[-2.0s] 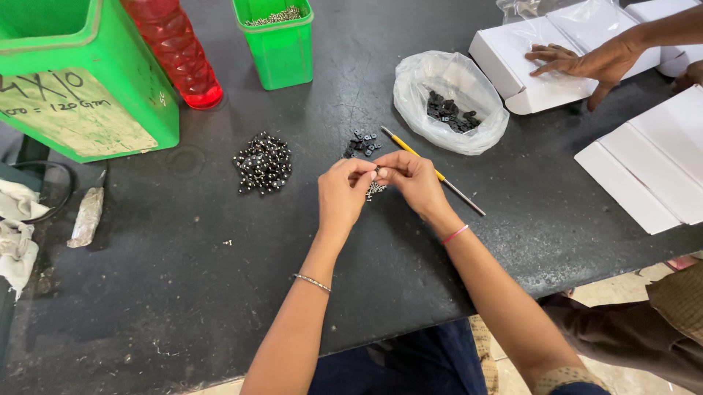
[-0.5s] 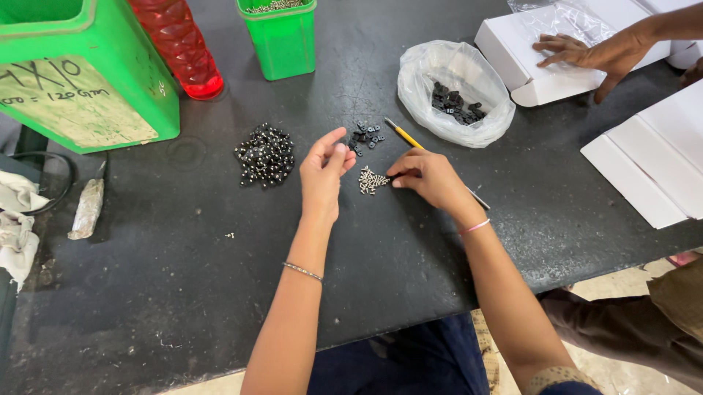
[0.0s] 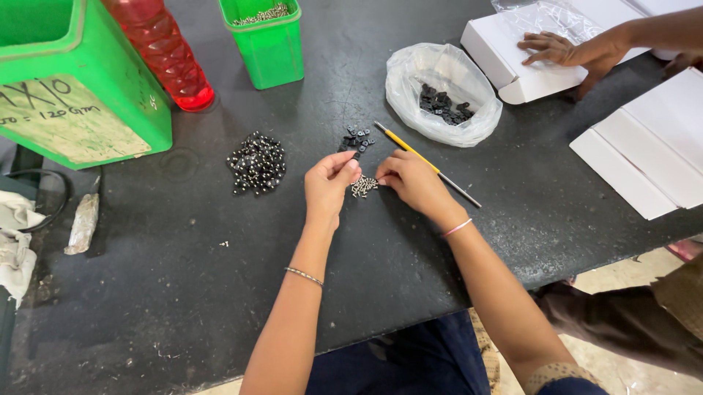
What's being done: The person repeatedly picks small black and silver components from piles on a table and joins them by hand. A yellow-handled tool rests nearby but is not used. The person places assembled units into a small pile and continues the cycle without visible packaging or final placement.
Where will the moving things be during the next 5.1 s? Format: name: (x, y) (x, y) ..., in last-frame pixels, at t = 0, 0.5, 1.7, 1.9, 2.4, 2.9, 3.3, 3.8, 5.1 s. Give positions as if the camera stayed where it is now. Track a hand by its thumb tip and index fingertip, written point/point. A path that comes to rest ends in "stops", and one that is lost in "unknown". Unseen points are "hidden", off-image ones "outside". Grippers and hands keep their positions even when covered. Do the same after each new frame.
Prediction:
small black plastic piece: (357, 156) (349, 89) (373, 89) (374, 94) (376, 83) (367, 97) (104, 69) hidden hidden
small black plastic piece: hidden hidden hidden hidden hidden hidden hidden (331, 53) (320, 89)
left hand: (356, 156)/(357, 146) (344, 104)/(340, 94) (367, 93)/(364, 84) (368, 100)/(365, 89) (373, 87)/(370, 79) (367, 105)/(362, 98) (107, 75)/(85, 63) (239, 49)/(224, 16) (310, 93)/(307, 83)
right hand: (380, 180)/(379, 175) (361, 92)/(367, 80) (382, 93)/(377, 79) (383, 96)/(379, 84) (388, 79)/(390, 72) (373, 90)/(374, 85) (371, 64)/(360, 53) (346, 52)/(338, 43) (340, 91)/(340, 80)

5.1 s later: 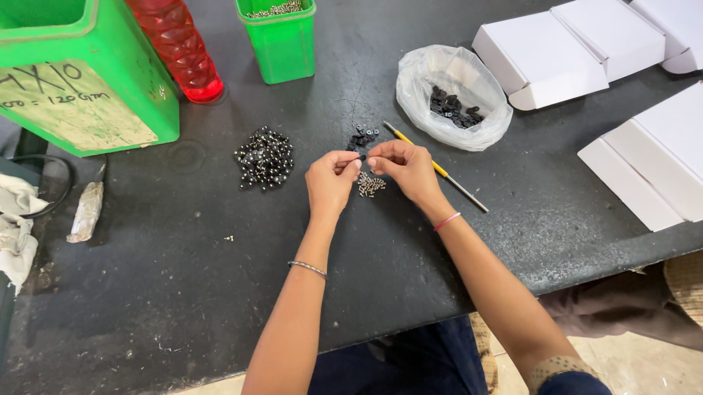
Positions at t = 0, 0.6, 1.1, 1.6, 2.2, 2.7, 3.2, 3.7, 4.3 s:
small black plastic piece: (362, 158) (366, 155) (369, 158) (356, 146) (359, 153) (366, 159) (370, 160) (322, 148) hidden
left hand: (357, 161)/(355, 154) (363, 160)/(361, 155) (365, 160)/(365, 155) (353, 150)/(351, 145) (358, 160)/(357, 151) (364, 164)/(362, 159) (370, 163)/(368, 158) (320, 151)/(317, 145) (332, 165)/(329, 152)
right hand: (373, 160)/(373, 154) (375, 161)/(372, 153) (376, 161)/(372, 151) (387, 168)/(382, 156) (378, 166)/(378, 159) (373, 162)/(376, 156) (376, 162)/(373, 154) (374, 164)/(371, 143) (361, 162)/(357, 152)

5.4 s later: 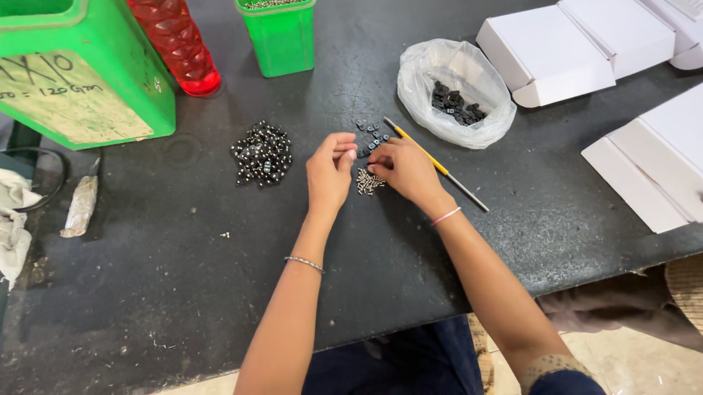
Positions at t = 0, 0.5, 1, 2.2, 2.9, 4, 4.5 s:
small black plastic piece: (367, 166) (361, 160) (350, 152) (364, 152) (363, 159) (341, 138) (358, 149)
left hand: (350, 152)/(351, 138) (357, 159)/(353, 152) (346, 153)/(347, 147) (358, 155)/(359, 150) (358, 159)/(359, 155) (340, 145)/(342, 136) (355, 154)/(352, 149)
right hand: (370, 170)/(375, 163) (370, 163)/(367, 157) (369, 169)/(368, 164) (371, 157)/(373, 142) (371, 163)/(370, 154) (359, 163)/(357, 158) (367, 153)/(369, 149)

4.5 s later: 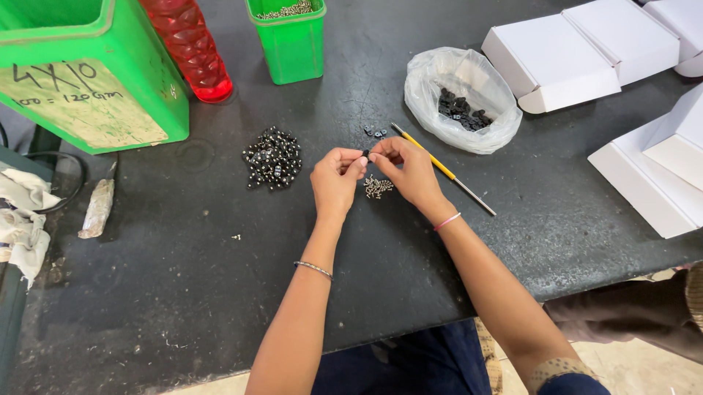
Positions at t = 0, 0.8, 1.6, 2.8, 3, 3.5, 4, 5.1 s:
small black plastic piece: hidden hidden hidden hidden hidden (367, 159) (368, 160) (347, 146)
left hand: (363, 158)/(360, 154) (370, 160)/(369, 158) (308, 152)/(305, 144) (354, 159)/(351, 151) (353, 159)/(353, 152) (357, 161)/(356, 154) (365, 162)/(363, 155) (350, 150)/(346, 147)
right hand: (375, 157)/(377, 153) (378, 158)/(375, 152) (389, 161)/(393, 156) (375, 177)/(371, 169) (374, 178)/(369, 171) (377, 161)/(380, 155) (373, 162)/(379, 156) (364, 193)/(363, 182)

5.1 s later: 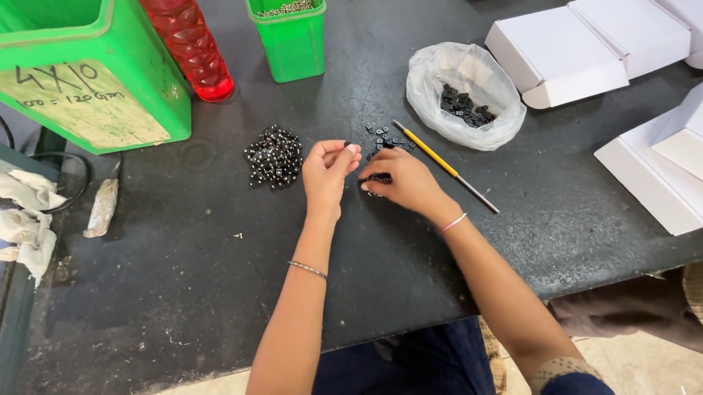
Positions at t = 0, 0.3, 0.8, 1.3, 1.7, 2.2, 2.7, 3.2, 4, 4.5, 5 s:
small black plastic piece: (348, 144) (351, 142) (352, 144) (352, 144) (357, 148) (368, 152) (373, 155) (374, 156) hidden hidden hidden
pile of small silver screws: (376, 184) (376, 184) (376, 184) (376, 184) (376, 184) (376, 184) (376, 184) (376, 184) (376, 184) (378, 174) (381, 171)
left hand: (351, 147)/(347, 144) (353, 148)/(349, 142) (353, 150)/(351, 143) (353, 150)/(350, 143) (357, 154)/(355, 144) (366, 158)/(363, 152) (373, 161)/(369, 155) (371, 162)/(370, 157) (278, 157)/(267, 145) (382, 182)/(374, 167) (356, 159)/(358, 148)
right hand: (366, 191)/(365, 179) (369, 185)/(368, 178) (366, 186)/(368, 179) (362, 184)/(363, 179) (381, 154)/(382, 149) (379, 156)/(379, 150) (381, 156)/(382, 151) (381, 157)/(379, 145) (391, 195)/(385, 167) (385, 181)/(378, 170) (390, 161)/(386, 156)

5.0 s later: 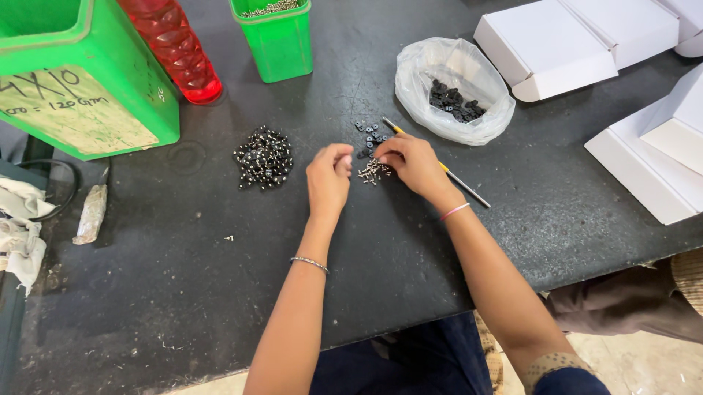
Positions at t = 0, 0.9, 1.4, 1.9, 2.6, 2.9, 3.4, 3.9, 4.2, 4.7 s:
small black plastic piece: hidden (361, 147) (358, 150) (361, 149) (366, 152) (369, 151) (332, 136) (338, 139) (333, 136) (339, 136)
left hand: (349, 158)/(351, 147) (358, 150)/(354, 148) (353, 152)/(353, 146) (360, 155)/(352, 142) (364, 157)/(355, 140) (367, 157)/(357, 139) (328, 138)/(327, 135) (338, 140)/(335, 130) (339, 139)/(336, 136) (339, 142)/(341, 135)
right hand: (384, 160)/(379, 154) (390, 160)/(387, 154) (381, 150)/(379, 143) (375, 151)/(373, 143) (374, 155)/(370, 145) (375, 153)/(372, 146) (359, 174)/(360, 159) (362, 170)/(360, 165) (363, 167)/(364, 162) (376, 157)/(375, 156)

